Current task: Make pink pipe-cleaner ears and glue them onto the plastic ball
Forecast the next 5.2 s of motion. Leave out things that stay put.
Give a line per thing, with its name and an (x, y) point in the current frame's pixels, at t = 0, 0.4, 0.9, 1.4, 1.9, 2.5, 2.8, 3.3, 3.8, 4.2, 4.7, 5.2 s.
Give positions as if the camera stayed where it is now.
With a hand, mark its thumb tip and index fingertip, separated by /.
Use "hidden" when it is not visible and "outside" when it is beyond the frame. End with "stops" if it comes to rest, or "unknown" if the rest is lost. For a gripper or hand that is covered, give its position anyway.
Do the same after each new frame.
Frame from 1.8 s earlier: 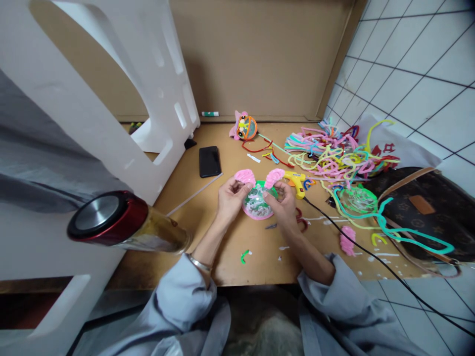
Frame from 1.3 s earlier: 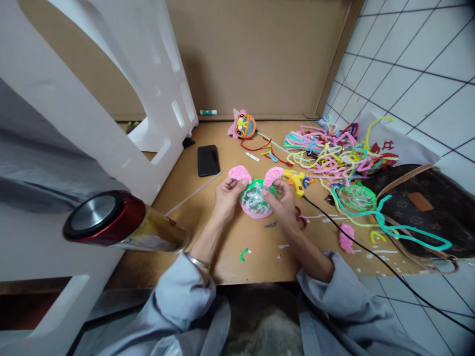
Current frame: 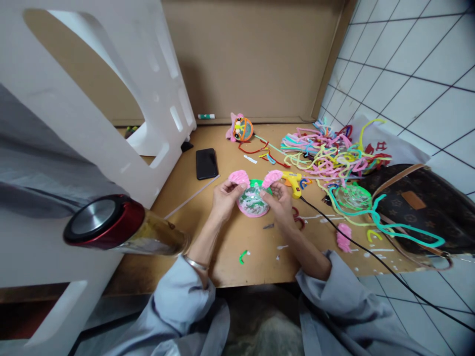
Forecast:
right hand: (260, 190)/(269, 185) (263, 189)/(271, 185) (268, 188)/(273, 185) (267, 190)/(265, 186) (256, 175)/(249, 176) (259, 181)/(259, 172) (258, 192)/(255, 188) (255, 195)/(250, 189) (255, 196)/(250, 192) stops

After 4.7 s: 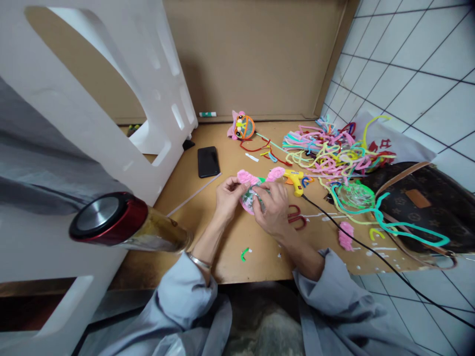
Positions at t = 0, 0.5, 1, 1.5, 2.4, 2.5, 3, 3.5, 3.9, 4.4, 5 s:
left hand: (252, 184)/(245, 183) (251, 183)/(244, 181) (252, 184)/(244, 182) (251, 183)/(242, 178) (255, 186)/(249, 181) (257, 187)/(251, 182) (261, 191)/(254, 184) (254, 184)/(251, 183) (253, 183)/(248, 183) (247, 180)/(245, 181) (246, 181)/(244, 182)
right hand: (256, 196)/(251, 192) (256, 196)/(250, 192) (256, 196)/(250, 192) (257, 195)/(251, 193) (265, 190)/(257, 181) (263, 190)/(258, 182) (262, 187)/(260, 189) (264, 194)/(257, 190) (266, 198)/(256, 194) (261, 199)/(251, 197) (290, 176)/(299, 180)

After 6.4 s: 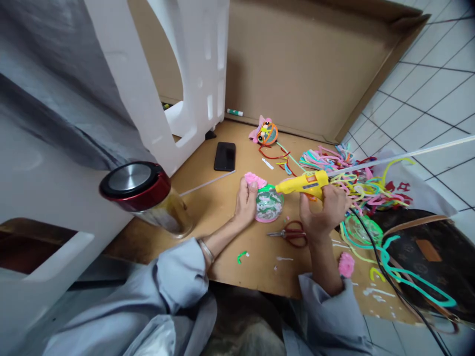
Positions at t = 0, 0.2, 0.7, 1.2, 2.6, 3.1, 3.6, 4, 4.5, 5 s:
yellow hot glue gun: (306, 184) (302, 185) (297, 186) (297, 185) (296, 186) (298, 186) (303, 185) (297, 187) (300, 186) (302, 184)
right hand: (302, 193)/(316, 186) (299, 193)/(312, 186) (297, 193)/(307, 185) (297, 193)/(305, 185) (299, 195)/(304, 185) (302, 195)/(307, 185) (306, 194)/(311, 186) (300, 196)/(304, 187) (305, 196)/(308, 186) (303, 195)/(310, 185)

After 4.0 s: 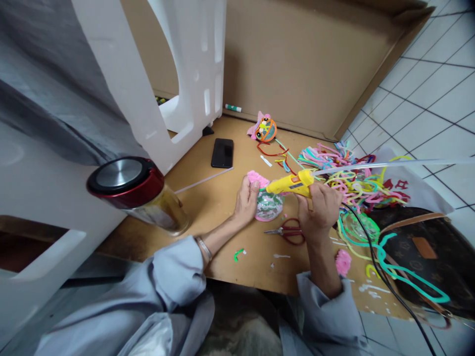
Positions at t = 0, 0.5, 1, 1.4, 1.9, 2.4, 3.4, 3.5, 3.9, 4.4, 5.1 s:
yellow hot glue gun: (295, 184) (298, 184) (300, 182) (323, 180) (301, 189) (308, 193) stops
right hand: (298, 194)/(303, 184) (303, 194)/(306, 183) (302, 192)/(309, 183) (315, 188)/(319, 187) (297, 199)/(298, 191) (276, 208)/(277, 191) (264, 207)/(266, 196) stops

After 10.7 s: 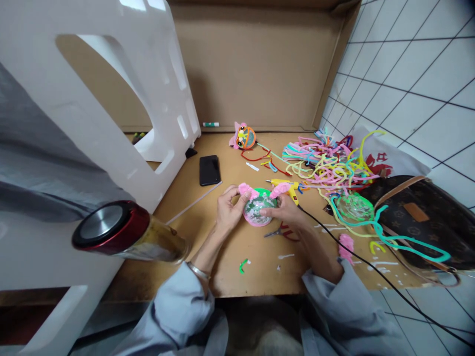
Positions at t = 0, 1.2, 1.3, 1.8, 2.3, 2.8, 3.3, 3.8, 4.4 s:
left hand: (251, 192)/(250, 196) (251, 193)/(252, 194) (249, 192)/(251, 193) (240, 188)/(244, 184) (246, 190)/(245, 186) (244, 189)/(240, 181) (252, 193)/(246, 191) stops

